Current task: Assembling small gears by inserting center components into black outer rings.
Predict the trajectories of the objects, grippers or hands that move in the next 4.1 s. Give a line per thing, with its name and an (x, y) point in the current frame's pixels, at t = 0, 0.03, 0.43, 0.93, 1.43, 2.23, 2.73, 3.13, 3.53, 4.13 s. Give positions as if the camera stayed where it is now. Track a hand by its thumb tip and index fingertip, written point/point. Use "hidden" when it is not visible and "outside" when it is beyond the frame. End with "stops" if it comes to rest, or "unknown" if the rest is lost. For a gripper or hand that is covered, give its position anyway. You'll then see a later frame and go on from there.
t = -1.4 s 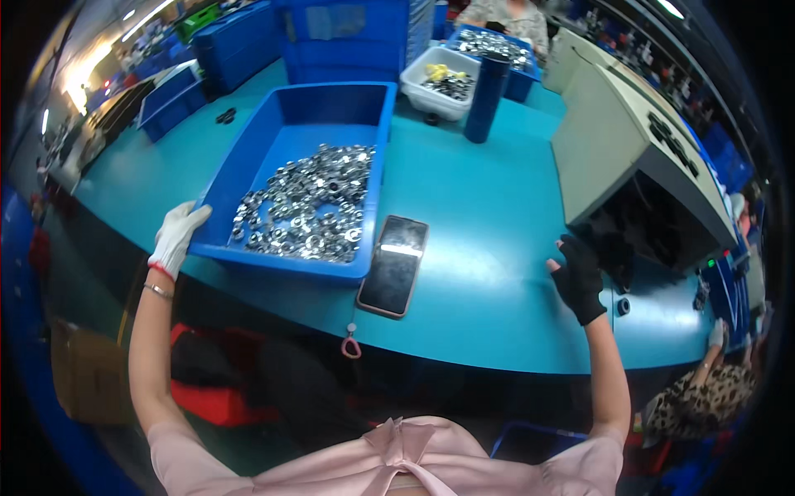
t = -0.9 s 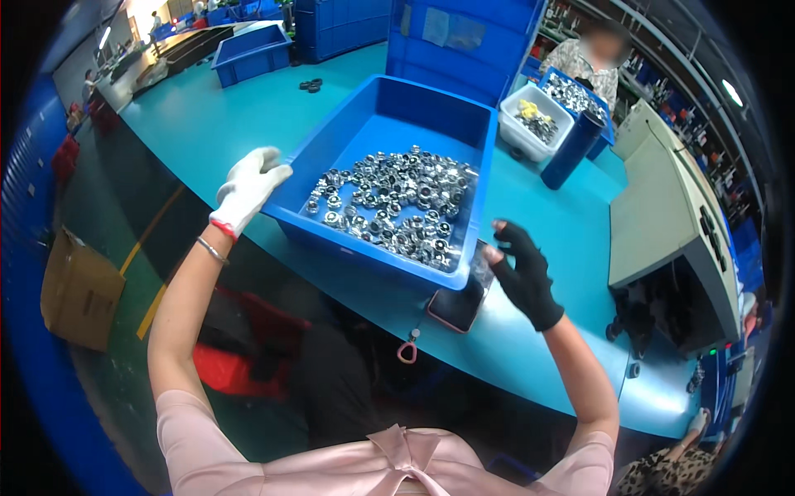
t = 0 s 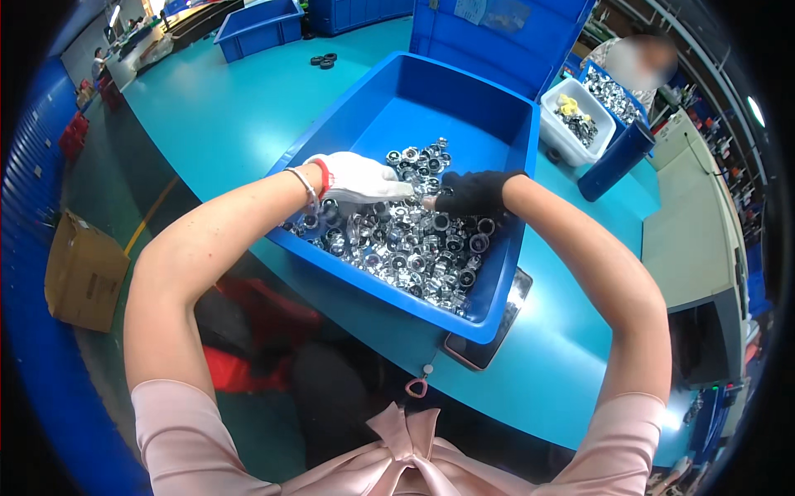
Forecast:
handful of shiny metal center components: hidden hidden (405, 237) (424, 224) (549, 202) (595, 299) (598, 291) (603, 301) stops
left hand: (412, 194)/(391, 187) (412, 195)/(389, 192) (422, 196)/(397, 218) (424, 168)/(418, 192) (572, 161)/(554, 173) (614, 269)/(601, 260) (602, 284)/(597, 267) (616, 242)/(608, 231) (575, 261)/(574, 223) (373, 237)/(344, 198)
right hand: (425, 204)/(454, 185) (424, 209)/(453, 190) (414, 212)/(429, 227) (426, 170)/(417, 184) (563, 152)/(538, 160) (613, 274)/(611, 267) (600, 287)/(614, 274) (614, 300)/(624, 290) (571, 336)/(573, 326) (480, 329)/(475, 263)

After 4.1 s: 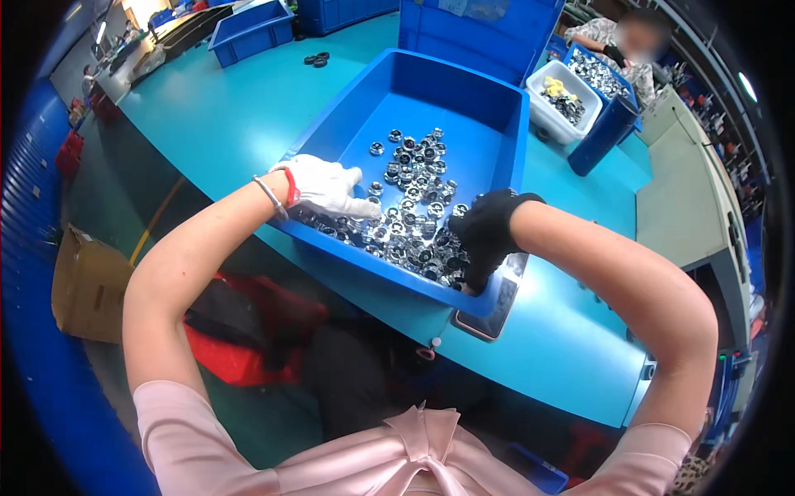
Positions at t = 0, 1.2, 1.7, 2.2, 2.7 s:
handful of shiny metal center components: hidden (409, 205) (498, 148) (609, 256) (599, 255)
left hand: (376, 213)/(346, 182) (435, 160)/(414, 178) (543, 116)/(511, 124) (644, 240)/(620, 239) (630, 239)/(608, 224)
right hand: (482, 292)/(473, 233) (412, 242)/(408, 186) (495, 189)/(482, 137) (604, 282)/(610, 235) (600, 274)/(598, 244)

